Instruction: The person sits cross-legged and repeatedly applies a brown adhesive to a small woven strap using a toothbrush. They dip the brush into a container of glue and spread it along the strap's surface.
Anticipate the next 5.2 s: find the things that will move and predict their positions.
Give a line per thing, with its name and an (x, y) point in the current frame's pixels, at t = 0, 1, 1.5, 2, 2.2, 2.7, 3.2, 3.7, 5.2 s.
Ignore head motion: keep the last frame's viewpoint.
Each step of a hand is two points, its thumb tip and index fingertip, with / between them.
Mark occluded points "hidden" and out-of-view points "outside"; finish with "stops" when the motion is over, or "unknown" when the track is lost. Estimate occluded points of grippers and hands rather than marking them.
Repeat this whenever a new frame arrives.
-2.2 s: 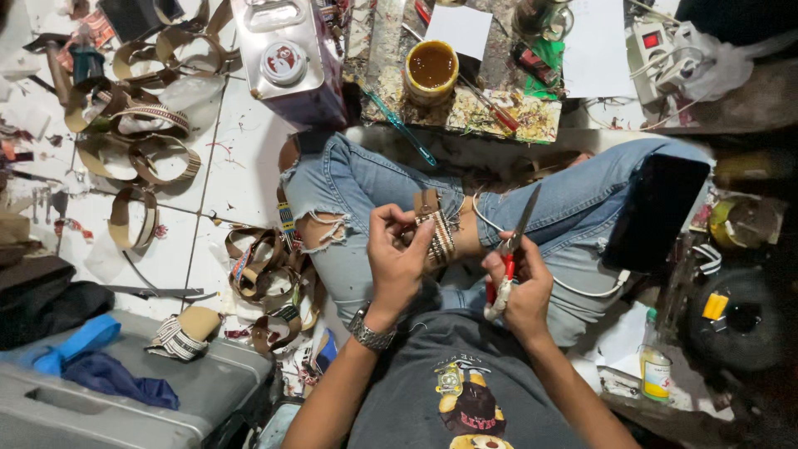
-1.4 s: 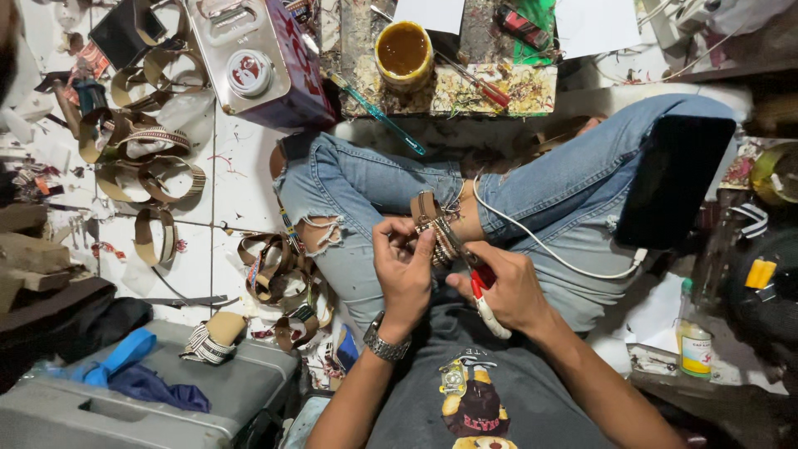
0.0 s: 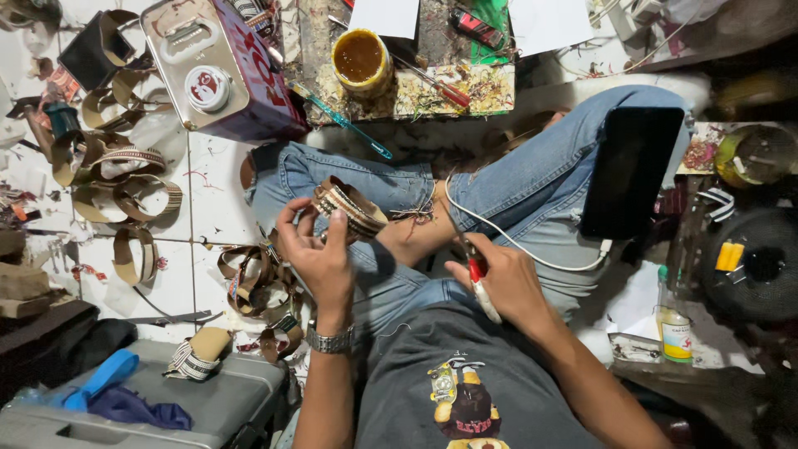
striped woven strap with brown backing: (349, 208) (337, 214) (416, 225) (416, 230) (405, 228) (430, 226) (405, 245) (413, 235) (431, 252)
red and white handled scissors: (473, 262) (386, 218) stops
left hand: (336, 211)/(304, 205) (326, 211)/(305, 195) (393, 252)/(397, 235) (395, 220)/(415, 212) (376, 219)/(400, 224) (418, 262)/(415, 278) (339, 230)/(421, 217) (386, 242)/(444, 259) (417, 264)/(455, 235)
right hand: (452, 264)/(461, 241) (383, 228)/(377, 213) (438, 211)/(398, 203) (395, 273)/(414, 286) (413, 254)/(417, 267) (447, 236)/(411, 195) (418, 291)/(388, 284) (500, 176)/(394, 201) (511, 174)/(407, 198)

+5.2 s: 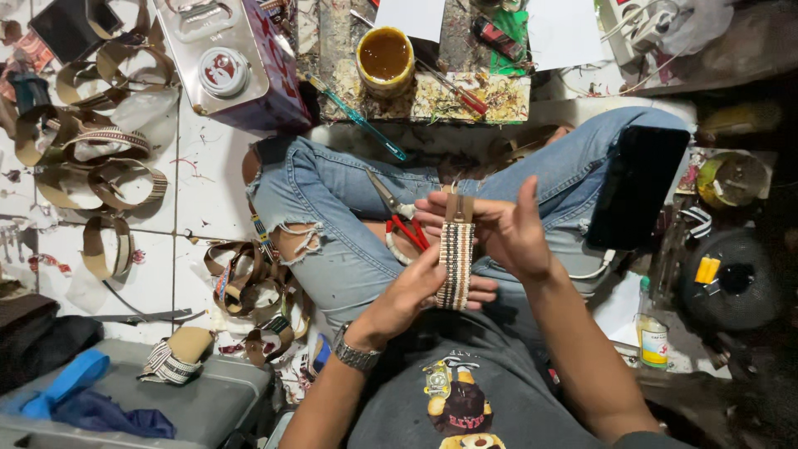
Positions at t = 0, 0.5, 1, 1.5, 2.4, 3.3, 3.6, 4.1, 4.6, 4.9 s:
striped woven strap with brown backing: (455, 253) (415, 242) (394, 228) (347, 220) (336, 211) (353, 220) (352, 216) (366, 210) (384, 228) (390, 231)
teal toothbrush: (360, 121) (360, 121) (360, 121) (360, 121) (399, 103) (397, 64) (433, 57) (467, 110) (454, 210) (450, 210)
left hand: (445, 264)/(475, 238) (415, 237)/(440, 241) (400, 230)/(410, 230) (326, 221)/(345, 227) (325, 213)/(328, 200) (346, 221)/(348, 212) (352, 217)/(349, 224) (356, 205)/(360, 204) (373, 208)/(382, 219) (379, 211)/(392, 217)
right hand: (542, 180)/(429, 198) (471, 128)/(478, 127) (499, 88)/(500, 76) (473, 194)/(470, 186) (430, 140)/(431, 132) (437, 83)/(423, 77) (474, 82)/(454, 60) (501, 140)/(493, 129) (478, 218)/(454, 216) (470, 221)/(451, 219)

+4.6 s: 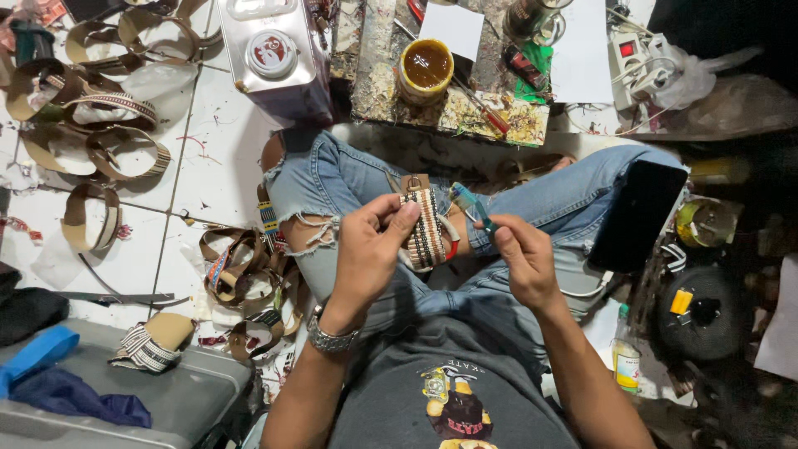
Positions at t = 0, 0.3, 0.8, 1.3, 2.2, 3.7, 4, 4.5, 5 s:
teal toothbrush: (481, 217) (477, 217) (481, 218) (486, 221) (491, 229) (499, 243) (469, 223) (465, 217) (473, 214)
left hand: (415, 204)/(419, 216) (424, 207)/(433, 214) (425, 212)/(430, 220) (426, 212)/(429, 220) (426, 213)/(430, 212) (410, 197)/(414, 194) (427, 205)/(425, 187) (410, 211)/(415, 205) (426, 212)/(428, 202)
right hand: (503, 227)/(479, 223) (495, 229)/(474, 226) (502, 224)/(486, 217) (511, 229)/(494, 221) (516, 233)/(500, 225) (525, 248)/(506, 245) (453, 254)/(453, 239) (484, 229)/(463, 229) (492, 224)/(477, 217)

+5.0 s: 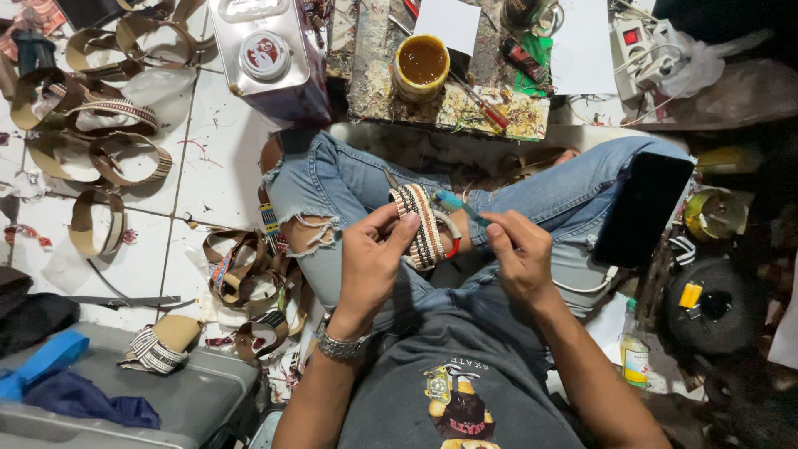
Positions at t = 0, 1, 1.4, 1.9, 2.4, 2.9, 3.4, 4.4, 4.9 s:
striped woven strap with brown backing: (418, 224) (410, 223) (413, 222) (410, 214) (393, 203) (381, 201) (389, 198) (396, 204) (396, 204)
teal toothbrush: (471, 212) (480, 233) (475, 220) (502, 211) (475, 92) (449, 71) (450, 67) (473, 72) (482, 110)
left hand: (422, 212)/(425, 201) (402, 210)/(404, 197) (407, 207)/(408, 195) (422, 213)/(414, 187) (398, 205)/(385, 179) (375, 199)/(373, 182) (388, 200)/(378, 176) (394, 204)/(391, 187) (395, 196)/(392, 186)
right hand: (491, 222)/(476, 215) (507, 238)/(493, 231) (503, 228)/(488, 218) (520, 226)/(497, 223) (499, 118)/(493, 99) (481, 90)/(470, 83) (475, 88)/(467, 79) (506, 99)/(493, 83) (507, 138)/(498, 119)

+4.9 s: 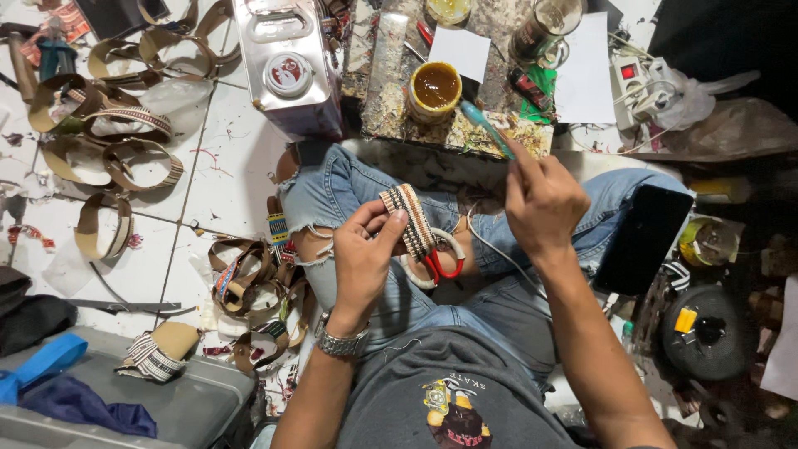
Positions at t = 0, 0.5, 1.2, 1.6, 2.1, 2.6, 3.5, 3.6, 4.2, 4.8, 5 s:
striped woven strap with brown backing: (408, 220) (423, 229) stops
teal toothbrush: (493, 133) (480, 223) (478, 230) (485, 217) (487, 222) (489, 240) (483, 240) (485, 250) (485, 235) (487, 252) (490, 241)
left hand: (408, 211)/(404, 201) (425, 218)/(421, 205) (420, 216)/(417, 204) (428, 219)/(424, 207) (431, 221)/(425, 208) (428, 216)/(424, 204) (423, 218)/(419, 204) stops
right hand: (515, 161)/(507, 143) (496, 235)/(484, 222) (500, 241)/(486, 229) (512, 231)/(503, 217) (517, 234)/(506, 223) (511, 248)/(498, 237) (514, 246)/(504, 238) (516, 252)/(505, 245) (509, 245)/(498, 234) (518, 256)/(508, 249) (523, 249)/(513, 240)

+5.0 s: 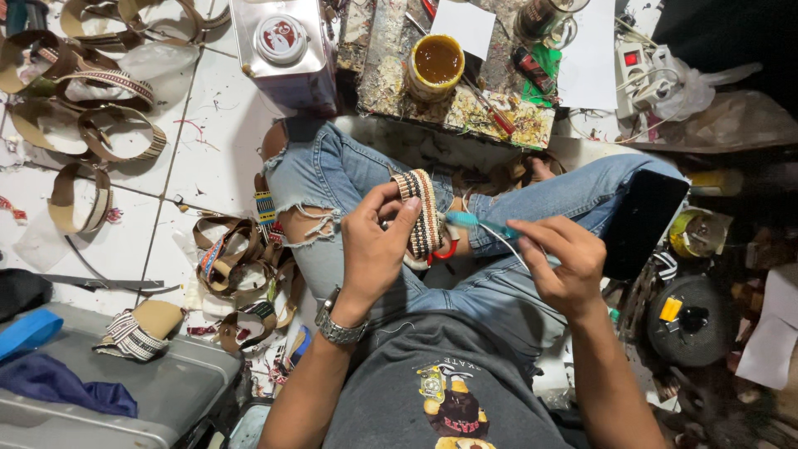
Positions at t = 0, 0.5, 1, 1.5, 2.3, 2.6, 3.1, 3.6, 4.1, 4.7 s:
teal toothbrush: (487, 226) (486, 238) (482, 221) (476, 225) (489, 227) (481, 228) (478, 238) (483, 226) (480, 225) (527, 186)
left hand: (417, 197)/(414, 183) (407, 194)/(404, 182) (432, 209)/(424, 189) (432, 208)/(423, 185) (426, 211)/(411, 184) (426, 210)/(416, 194) (414, 208)/(403, 192) stops
right hand: (521, 234)/(510, 225) (514, 244)/(501, 232) (452, 243)/(459, 235) (485, 238)/(472, 224) (506, 236)/(498, 221) (496, 242)/(489, 226) (501, 248)/(493, 236) (506, 239)/(497, 223) (504, 238)/(495, 226) (537, 207)/(533, 185)

